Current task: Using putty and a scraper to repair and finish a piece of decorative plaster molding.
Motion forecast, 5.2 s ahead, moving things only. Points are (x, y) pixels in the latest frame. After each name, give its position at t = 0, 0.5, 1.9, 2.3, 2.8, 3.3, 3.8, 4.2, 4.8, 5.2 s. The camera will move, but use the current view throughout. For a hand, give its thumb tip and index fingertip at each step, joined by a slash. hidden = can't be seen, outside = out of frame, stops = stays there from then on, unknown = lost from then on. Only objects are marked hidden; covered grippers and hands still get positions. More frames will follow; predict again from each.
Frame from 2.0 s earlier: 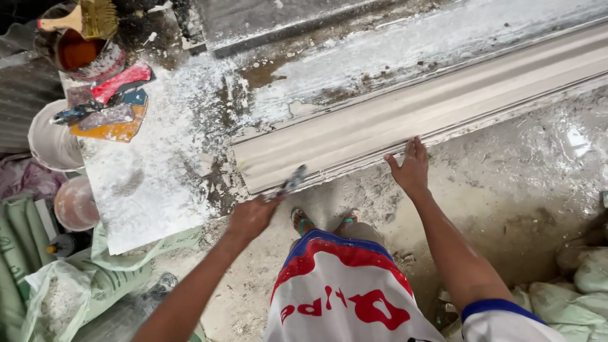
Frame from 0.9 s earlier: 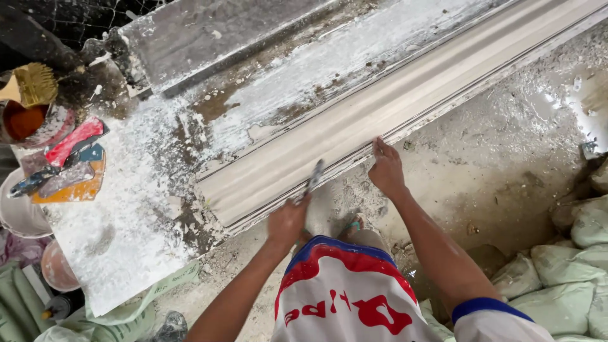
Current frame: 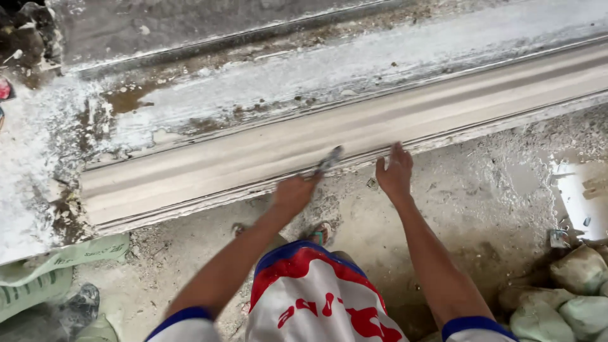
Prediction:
small metal putty scraper: (325, 164) (341, 159) (480, 119) (487, 119) (489, 125) (486, 121) (471, 122) (475, 122) (519, 115) (520, 114)
left hand: (306, 185)/(320, 171) (327, 181)/(343, 166) (467, 139)/(474, 130) (474, 137)/(483, 129) (482, 145)/(491, 132) (479, 142)/(486, 131) (466, 139)/(472, 132) (472, 140)/(477, 133) (503, 146)/(514, 126) (508, 144)/(515, 125)
right hand: (382, 157)/(397, 142) (398, 157)/(410, 144) (525, 121)/(537, 102) (539, 114)/(554, 93) (550, 109)/(563, 93) (569, 100)/(586, 87) (568, 93)/(588, 80) (569, 94)/(588, 81) (570, 98)/(588, 86) (570, 99)/(587, 86)

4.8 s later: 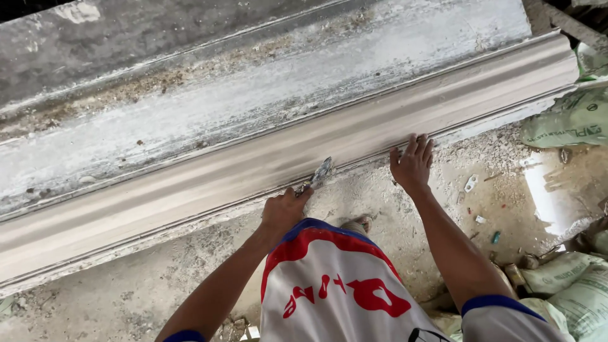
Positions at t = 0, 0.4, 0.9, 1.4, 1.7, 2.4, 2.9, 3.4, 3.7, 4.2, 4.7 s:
small metal putty scraper: (317, 177) (315, 177) (314, 176) (321, 174) (331, 172) (390, 152) (383, 154) (399, 154) (396, 158) (417, 150) (433, 142)
left hand: (299, 212)/(308, 190) (300, 211)/(306, 190) (306, 210)/(312, 185) (317, 211)/(325, 181) (319, 201)/(330, 180) (371, 177)/(380, 165) (377, 186)/(380, 168) (390, 191)/(397, 165) (388, 187)/(396, 169) (406, 172)/(415, 161) (418, 166)/(427, 156)
right hand: (392, 149)/(416, 133) (390, 151)/(414, 134) (387, 153)/(413, 134) (387, 153)/(412, 134) (390, 152)/(414, 132) (423, 148)/(436, 127) (454, 132)/(467, 115) (455, 145)/(460, 122) (461, 144)/(464, 121) (463, 150)/(470, 126) (480, 129)/(497, 110)

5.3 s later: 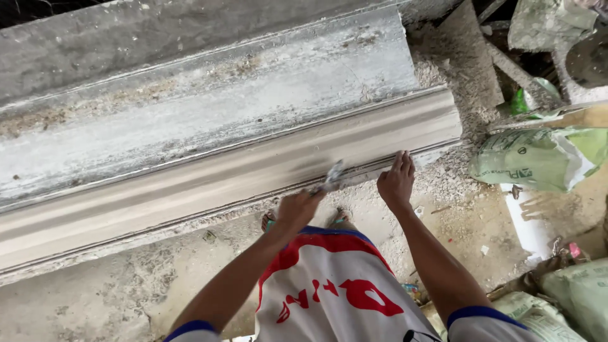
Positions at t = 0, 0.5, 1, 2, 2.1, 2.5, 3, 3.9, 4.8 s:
small metal putty scraper: (330, 179) (336, 173) (364, 167) (355, 171) (383, 167) (395, 163) (409, 162) (425, 152) (436, 146)
left hand: (314, 202)/(328, 190) (322, 195)/(333, 186) (345, 188)/(354, 180) (344, 196)/(351, 191) (365, 193)/(367, 191) (381, 185)/(389, 177) (398, 182)/(405, 174) (420, 169)/(412, 174) (431, 162)/(420, 172)
right hand: (389, 174)/(403, 151) (391, 174)/(401, 150) (391, 176)/(399, 151) (416, 160)/(444, 143) (415, 161)/(443, 145) (417, 161)/(443, 145) (421, 162)/(443, 143) (421, 162)/(439, 142) (424, 160)/(450, 137)

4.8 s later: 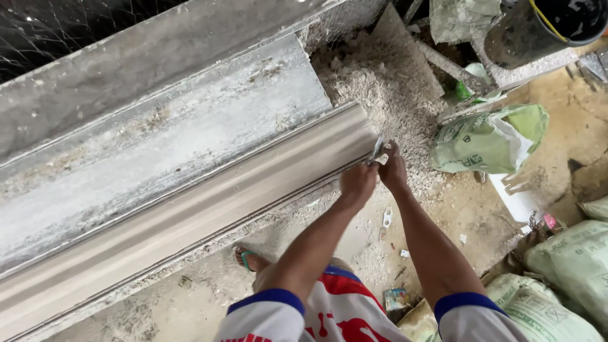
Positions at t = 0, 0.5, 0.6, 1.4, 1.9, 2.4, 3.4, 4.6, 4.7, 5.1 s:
small metal putty scraper: (374, 152) (252, 234) (224, 248) outside outside outside outside outside outside outside
left hand: (372, 168)/(364, 178) (256, 242)/(247, 221) (231, 256)/(218, 240) outside outside outside outside outside outside outside
right hand: (369, 166)/(391, 142) (373, 179)/(378, 189) (360, 190)/(360, 190) outside/(109, 329) outside outside outside outside outside outside

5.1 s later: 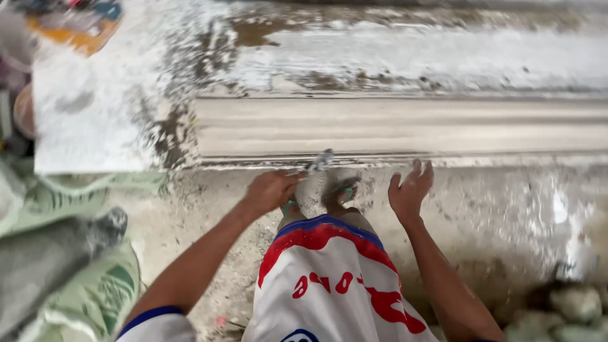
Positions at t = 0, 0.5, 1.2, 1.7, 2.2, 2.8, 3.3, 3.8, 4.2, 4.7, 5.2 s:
small metal putty scraper: (316, 164) (335, 174) (426, 172) (447, 166) (478, 158) (594, 177) outside outside outside outside outside
left hand: (294, 187)/(305, 176) (314, 191)/(323, 183) (405, 187)/(412, 181) (424, 179)/(430, 175) (459, 174)/(465, 168) (574, 191)/(577, 188) outside outside outside outside outside
right hand: (393, 174)/(411, 159) (383, 191)/(404, 183) (391, 198)/(398, 189) (408, 202)/(413, 195) (449, 203)/(448, 198) (528, 215)/(526, 207) (578, 219)/(575, 207) outside outside outside outside

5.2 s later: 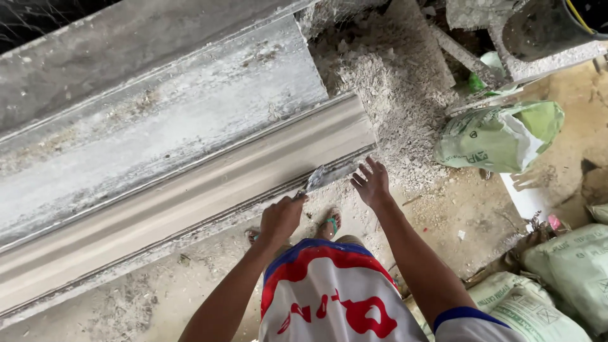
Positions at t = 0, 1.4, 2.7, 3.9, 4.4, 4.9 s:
small metal putty scraper: (312, 182) (287, 142) outside outside outside outside
left hand: (304, 201)/(312, 193) (288, 149)/(278, 138) outside outside outside outside
right hand: (377, 162)/(366, 158) (405, 146)/(388, 146) (87, 280)/(100, 275) outside outside outside

